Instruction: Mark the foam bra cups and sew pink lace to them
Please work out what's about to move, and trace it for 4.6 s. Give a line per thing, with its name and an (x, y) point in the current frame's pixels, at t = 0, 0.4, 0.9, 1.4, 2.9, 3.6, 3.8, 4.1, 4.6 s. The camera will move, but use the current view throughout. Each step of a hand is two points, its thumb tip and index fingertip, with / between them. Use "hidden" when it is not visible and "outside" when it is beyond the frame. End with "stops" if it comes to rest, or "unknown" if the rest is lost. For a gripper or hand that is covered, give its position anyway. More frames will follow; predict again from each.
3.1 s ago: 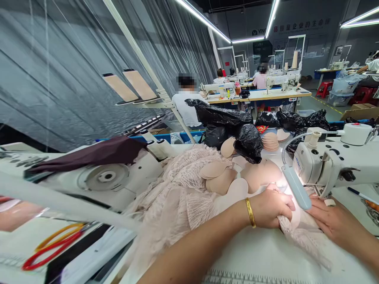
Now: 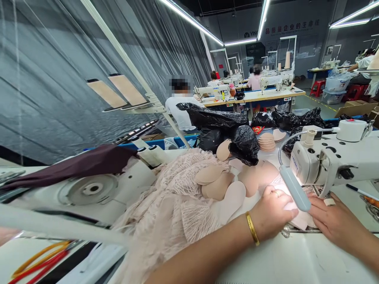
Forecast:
foam bra cup with pink lace: (298, 213) (299, 212) (298, 212) (299, 212) (285, 186) (281, 180) stops
pink lace piece: hidden hidden hidden hidden hidden hidden outside outside (275, 259)
left hand: (286, 215)/(294, 214) (286, 211)/(290, 213) (287, 209)/(287, 214) (288, 210)/(291, 211) (290, 201)/(289, 199) (208, 279)/(213, 277) outside (219, 258)/(228, 254) (232, 212)/(250, 202)
right hand: (314, 211)/(301, 209) (315, 209)/(296, 203) (318, 208)/(301, 207) (320, 203)/(313, 202) (308, 211)/(294, 208) unknown

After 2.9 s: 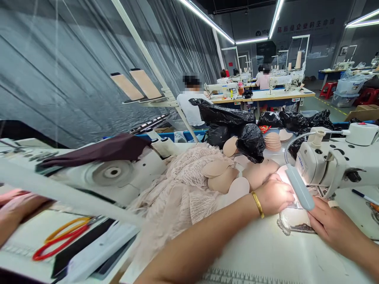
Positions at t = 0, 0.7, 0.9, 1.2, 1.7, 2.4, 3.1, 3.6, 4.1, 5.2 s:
pink lace piece: hidden hidden (226, 278) (251, 278) (274, 255) (272, 260) (299, 274) (287, 264) (281, 194) (274, 196)
beige foam bra cup: (237, 190) (237, 190) (237, 190) (237, 190) (241, 190) (257, 221) (288, 283) (283, 276) (289, 211) (293, 217)
left hand: (292, 201)/(290, 199) (210, 265)/(215, 264) outside/(218, 278) (222, 246)/(229, 244) (234, 206)/(252, 198) (256, 184)/(259, 176) (280, 244)/(274, 232) (274, 257)/(278, 253) (288, 222)/(284, 227) (293, 215)/(290, 219)

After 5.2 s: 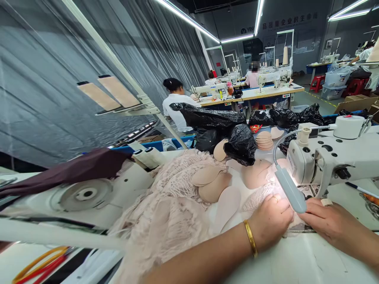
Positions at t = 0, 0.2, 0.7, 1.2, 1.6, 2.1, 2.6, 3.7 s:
pink lace piece: (269, 197) (265, 195) (270, 182) (269, 180) (278, 209) (267, 247) (272, 265) (292, 270)
beige foam bra cup: (290, 217) (289, 215) (289, 210) (288, 208) (288, 217) (283, 268) outside (292, 283)
left hand: (291, 215)/(287, 219) (290, 212)/(288, 213) (286, 208)/(288, 205) unknown
right hand: (310, 216)/(301, 224) (308, 215)/(299, 222) (309, 213)/(299, 218) (307, 213)/(298, 215) (296, 218)/(290, 209) (301, 282)/(297, 253) (315, 272)/(306, 230) (317, 281)/(310, 232)

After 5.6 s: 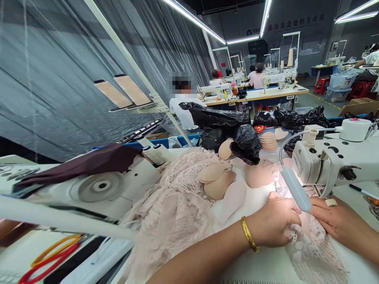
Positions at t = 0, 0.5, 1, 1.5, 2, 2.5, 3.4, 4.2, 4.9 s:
pink lace piece: (308, 241) (307, 238) (303, 223) (301, 219) (293, 205) (296, 210) (293, 202) (292, 201) (290, 196)
beige foam bra cup: (296, 221) (298, 221) (297, 213) (297, 212) (294, 210) (292, 218) (289, 205) stops
left hand: (290, 233)/(298, 236) (283, 220)/(285, 225) unknown

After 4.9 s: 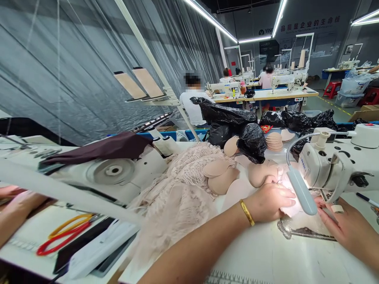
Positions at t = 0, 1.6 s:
pink lace piece: (293, 199) (282, 180)
beige foam bra cup: (291, 205) (285, 186)
left hand: (287, 209)/(290, 210) (291, 192)/(291, 188)
right hand: (319, 209)/(316, 209) (313, 214)/(304, 211)

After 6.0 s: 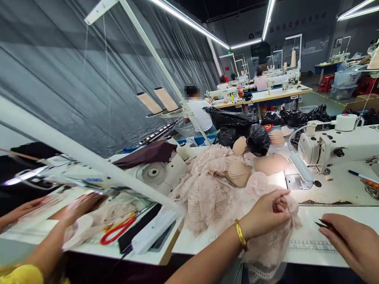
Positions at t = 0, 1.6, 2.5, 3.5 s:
pink lace piece: (272, 237) (176, 186) (264, 238) (296, 213)
black thread snips: (324, 225) (244, 171) (297, 211) (335, 205)
left hand: (293, 221)/(293, 194) (119, 160)/(101, 138) (293, 233)/(289, 188) (264, 189)/(266, 174)
right hand: (326, 231)/(322, 224) (245, 177)/(237, 169) (307, 214)/(302, 216) (335, 209)/(334, 202)

